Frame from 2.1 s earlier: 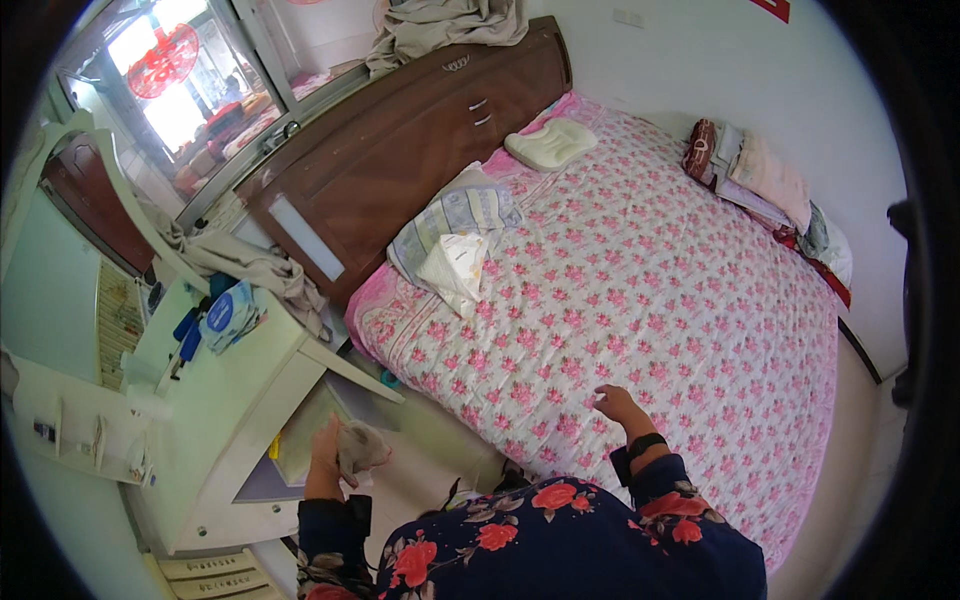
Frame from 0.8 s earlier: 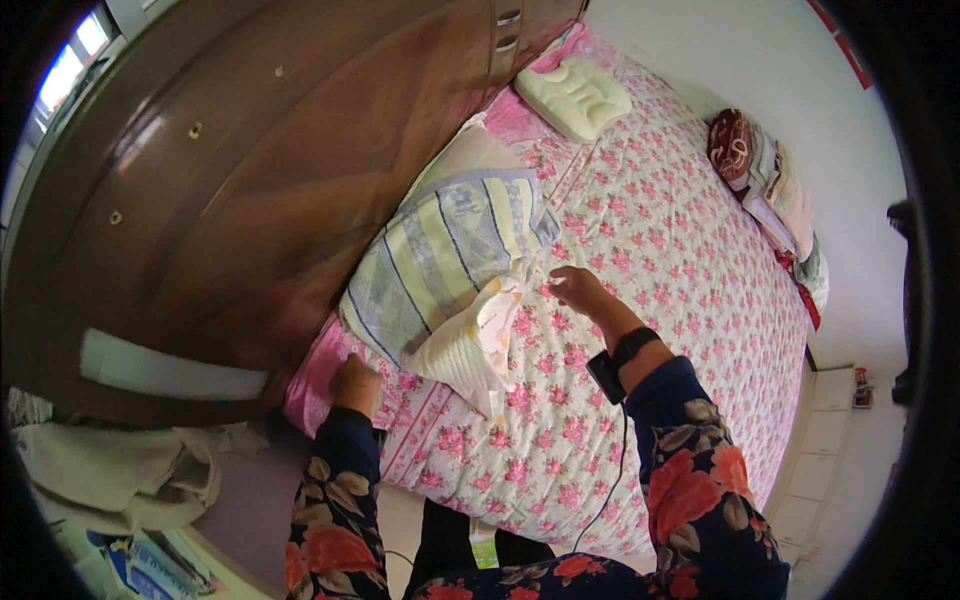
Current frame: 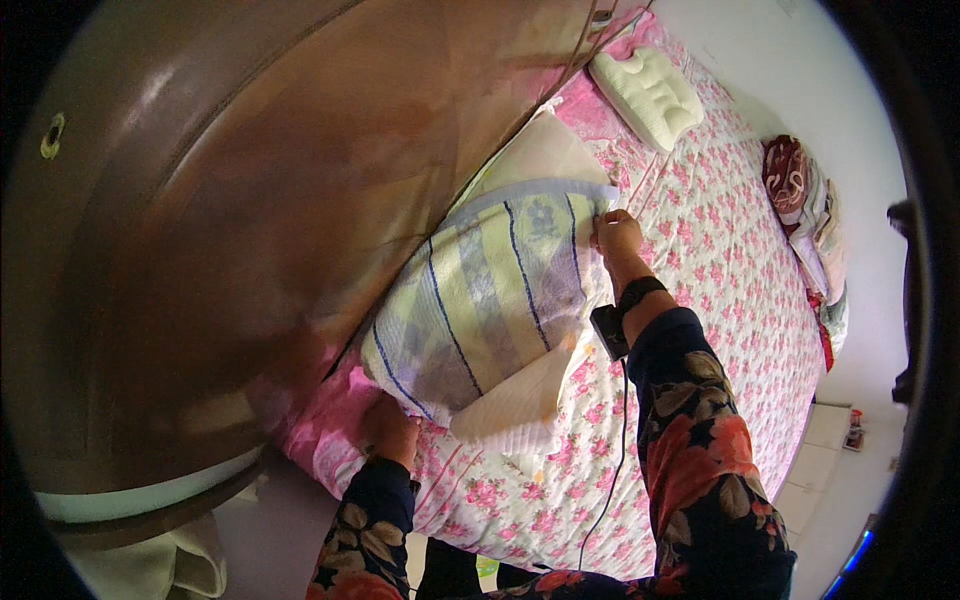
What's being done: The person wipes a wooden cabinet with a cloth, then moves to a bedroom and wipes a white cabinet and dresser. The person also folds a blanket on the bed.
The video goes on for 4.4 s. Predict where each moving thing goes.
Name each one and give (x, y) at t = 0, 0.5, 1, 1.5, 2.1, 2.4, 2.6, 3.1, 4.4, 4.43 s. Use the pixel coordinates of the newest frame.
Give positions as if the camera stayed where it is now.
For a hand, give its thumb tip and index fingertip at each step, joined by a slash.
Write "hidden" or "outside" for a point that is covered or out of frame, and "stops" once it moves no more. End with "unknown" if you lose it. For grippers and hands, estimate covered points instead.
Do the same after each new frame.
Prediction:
blue and yellow striped pillow towel: (480, 292) (483, 279) (494, 274) (489, 265) (484, 258) (490, 259) (498, 259) (487, 272) (498, 259) (496, 253)
right hand: (591, 215)/(598, 222) (561, 114)/(573, 104) (594, 203)/(609, 201) (614, 152)/(615, 154) (604, 231)/(601, 226) (646, 191)/(649, 196) (651, 172)/(666, 166) (516, 160)/(548, 136) (390, 378)/(384, 353) (387, 371)/(382, 354)

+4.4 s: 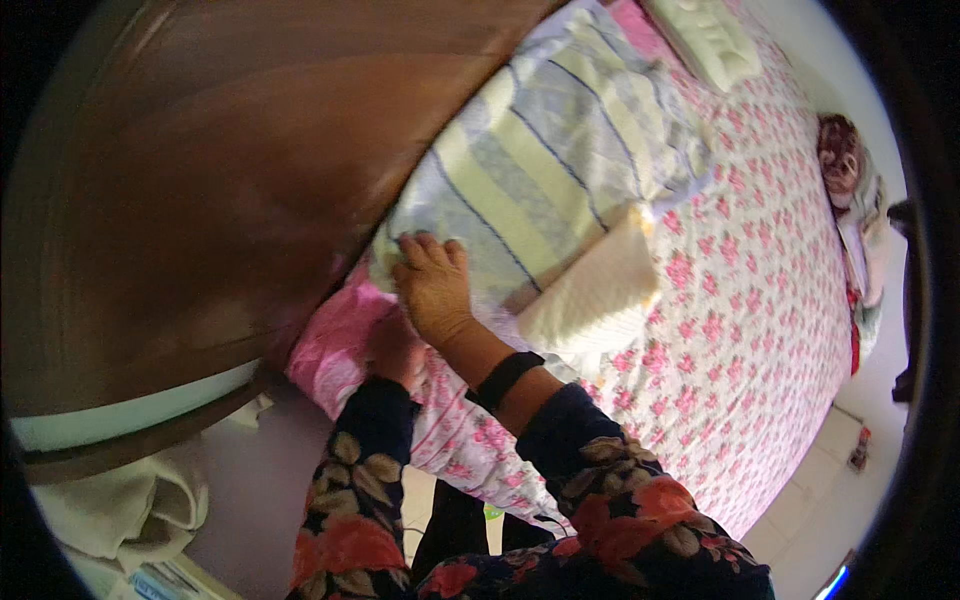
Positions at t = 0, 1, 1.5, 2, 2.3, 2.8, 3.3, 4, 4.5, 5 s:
beige cleaning rag: hidden (442, 395) (501, 391) (515, 549) outside outside outside outside outside hidden
small white cloth with yellow print: (597, 294) (605, 300) (709, 408) (745, 440) (758, 493) (664, 427) (639, 396) (675, 380) hidden hidden
left hand: (430, 327)/(421, 312) (465, 353)/(458, 343) (472, 409)/(489, 359) (511, 531)/(514, 510) outside outside outside outside unknown
right hand: (400, 282)/(396, 263) (619, 360)/(629, 342) (688, 487)/(692, 483) (726, 480)/(737, 466) (766, 481)/(783, 467) (627, 466)/(613, 454) (667, 413)/(669, 395) (637, 406)/(653, 365) unknown

